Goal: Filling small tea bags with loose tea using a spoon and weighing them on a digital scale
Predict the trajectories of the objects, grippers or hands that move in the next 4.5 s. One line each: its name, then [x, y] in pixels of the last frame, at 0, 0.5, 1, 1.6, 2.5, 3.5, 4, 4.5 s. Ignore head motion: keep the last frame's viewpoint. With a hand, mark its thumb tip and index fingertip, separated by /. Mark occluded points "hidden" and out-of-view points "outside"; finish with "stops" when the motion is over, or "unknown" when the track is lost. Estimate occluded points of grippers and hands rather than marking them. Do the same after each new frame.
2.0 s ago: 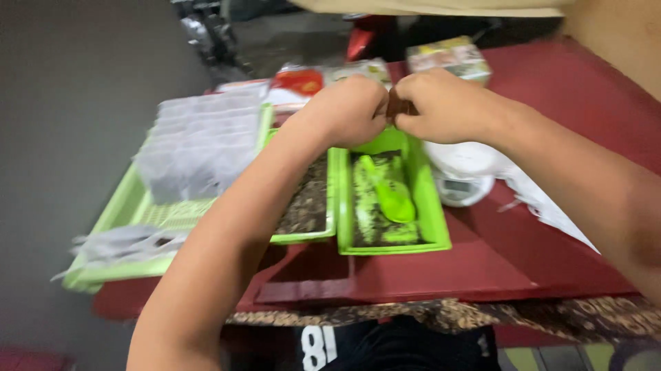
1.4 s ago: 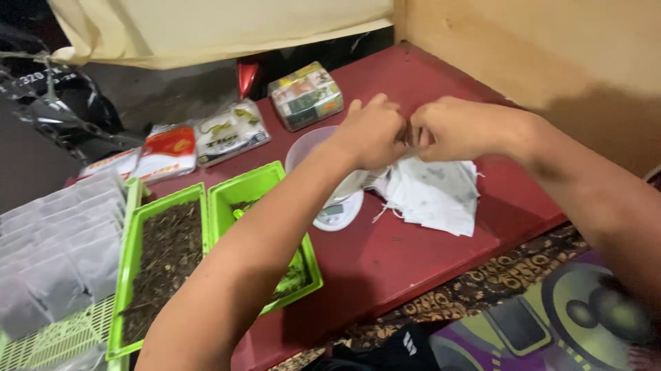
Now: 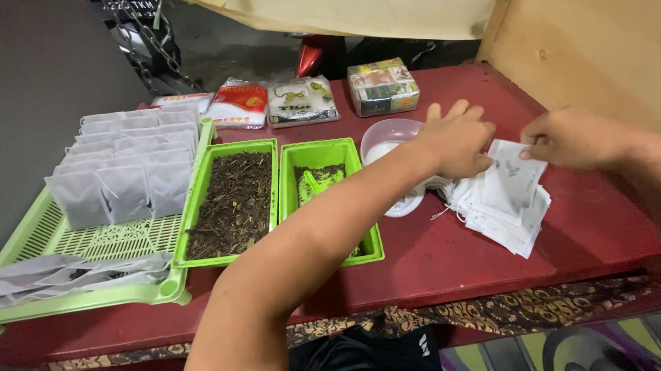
white drawstring tea bag: [512, 173] [416, 122] [264, 134] [284, 155] [273, 159] [284, 162] [294, 165] [284, 158]
left hand: [491, 162]/[480, 147] [414, 142]/[402, 121] [295, 166]/[266, 91] [290, 182]/[287, 132] [280, 180]/[276, 141] [281, 183]/[288, 138] [284, 189]/[296, 143] [276, 175]/[287, 134]
right hand: [523, 155]/[544, 159] [432, 123]/[446, 130] [275, 124]/[302, 139] [299, 141]/[285, 137] [296, 158]/[280, 159] [287, 162]/[291, 166] [292, 166]/[294, 167] [296, 145]/[293, 149]

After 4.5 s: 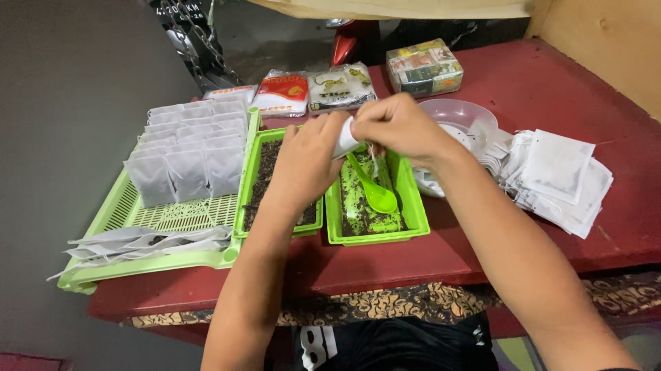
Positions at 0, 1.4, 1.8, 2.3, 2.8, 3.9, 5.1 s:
white drawstring tea bag: [345, 138] [262, 100] [220, 100] [199, 99] [204, 99] [212, 102] [237, 105]
green plastic spoon: [375, 192] [295, 183] hidden hidden hidden [308, 204] [307, 198]
left hand: [334, 156]/[346, 116] [268, 118]/[254, 93] [234, 112]/[210, 99] [214, 108]/[190, 101] [218, 107]/[196, 102] [229, 108]/[206, 102] [253, 111]/[236, 100]
right hand: [353, 127]/[350, 131] [289, 170]/[296, 168] [270, 184]/[279, 183] [270, 179]/[264, 181] [291, 165]/[282, 165] [309, 182]/[314, 197] [323, 169]/[313, 172]

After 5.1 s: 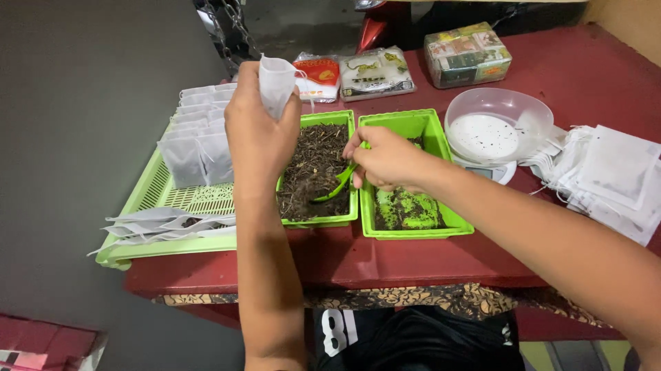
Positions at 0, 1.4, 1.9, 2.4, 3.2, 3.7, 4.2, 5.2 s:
white drawstring tea bag: [276, 86] [378, 147] [382, 142] [381, 141] [375, 132] [363, 120] [367, 120] [373, 123]
green plastic spoon: [339, 185] [446, 104] [437, 98] [431, 100] [425, 155] [401, 194] [417, 145] [440, 63]
left hand: [292, 93]/[276, 80] [379, 169]/[372, 145] [393, 157]/[378, 140] [393, 155]/[376, 142] [385, 151]/[375, 127] [377, 135]/[364, 116] [377, 136]/[369, 119] [391, 137]/[368, 106]
right hand: [357, 156]/[347, 159] [458, 65]/[453, 86] [453, 59]/[445, 87] [444, 74]/[443, 90] [423, 142]/[415, 144] [386, 156]/[399, 175] [419, 96]/[416, 121] [471, 50]/[460, 54]

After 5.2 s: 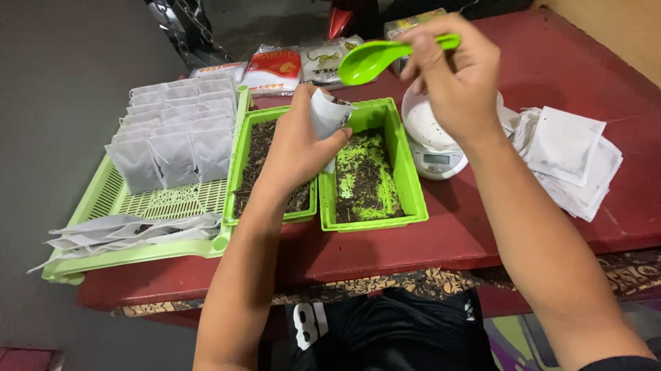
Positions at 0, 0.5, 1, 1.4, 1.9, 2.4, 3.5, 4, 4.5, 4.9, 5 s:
white drawstring tea bag: [327, 117] [309, 111] [302, 107] [299, 106] [298, 106] [334, 129] [226, 88] [214, 82] [224, 83] [248, 88] [261, 89]
green plastic spoon: [384, 54] [365, 165] [383, 153] [372, 195] [352, 164] [381, 90] [276, 157] [281, 180] [294, 176] [325, 142] [346, 125]
left hand: [347, 132]/[322, 100] [329, 124]/[302, 86] [324, 120]/[296, 83] [322, 115]/[295, 82] [319, 113]/[294, 82] [348, 144]/[331, 101] [248, 81]/[211, 65] [236, 79]/[197, 61] [252, 82]/[209, 57] [275, 87]/[237, 56] [287, 90]/[252, 57]
right hand: [412, 39]/[404, 44] [368, 131]/[358, 142] [371, 127]/[371, 135] [342, 154]/[354, 169] [353, 115]/[347, 136] [407, 40]/[396, 65] [282, 160]/[282, 154] [266, 158]/[281, 170] [290, 144]/[292, 162] [333, 102]/[330, 115] [353, 84]/[351, 100]

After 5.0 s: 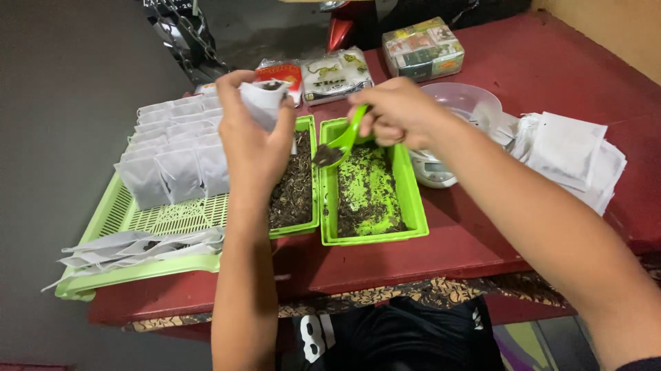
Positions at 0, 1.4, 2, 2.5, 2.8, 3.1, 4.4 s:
white drawstring tea bag: [262, 106] [343, 143] [341, 144] [339, 146] [338, 147] [338, 142] [223, 99]
green plastic spoon: [347, 137] [375, 99] [373, 93] [372, 92] [375, 84] [389, 67] [279, 180]
left hand: [288, 106]/[253, 77] [364, 147]/[340, 111] [367, 143]/[363, 139] [372, 159]/[368, 143] [372, 160]/[367, 143] [371, 157]/[366, 140] [258, 93]/[236, 96]
right hand: [353, 97]/[351, 112] [389, 73]/[374, 89] [402, 64]/[381, 80] [407, 64]/[388, 76] [417, 58]/[396, 67] [448, 36]/[421, 49] [286, 173]/[281, 174]

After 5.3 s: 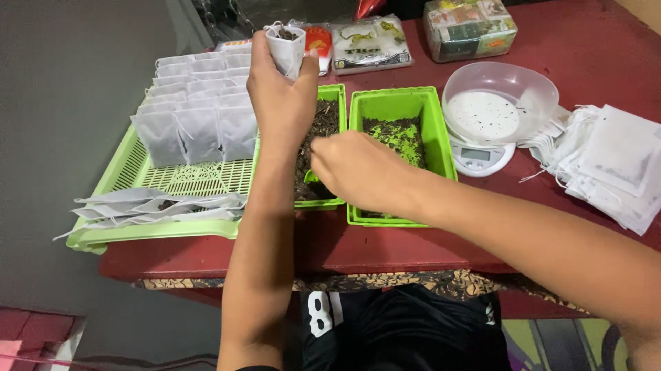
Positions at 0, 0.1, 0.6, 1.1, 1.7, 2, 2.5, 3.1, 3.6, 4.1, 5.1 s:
white drawstring tea bag: [286, 54] [286, 54] [278, 49] [326, 67] [369, 116] [381, 124] [392, 97] [387, 82] [390, 71] [397, 87] [418, 110]
green plastic spoon: [312, 176] [310, 177] [326, 161] [393, 115] [457, 95] [452, 91] [452, 63] [516, 6] [416, 157] stops
left hand: [309, 54]/[286, 54] [310, 54]/[287, 55] [308, 47]/[289, 48] [349, 72]/[331, 63] [372, 135]/[364, 114] [378, 146]/[375, 117] [410, 114]/[386, 92] [415, 77]/[392, 56] [413, 46]/[406, 27] [417, 46]/[426, 1] [421, 94]/[403, 87]
right hand: [315, 158]/[336, 169] [312, 150]/[334, 171] [334, 134]/[330, 152] [404, 77]/[396, 97] [471, 48]/[458, 71] [467, 50]/[452, 72] [460, 45]/[444, 54] outside/[531, 3] [418, 111]/[418, 123] [432, 71]/[425, 34] [418, 88]/[415, 82]

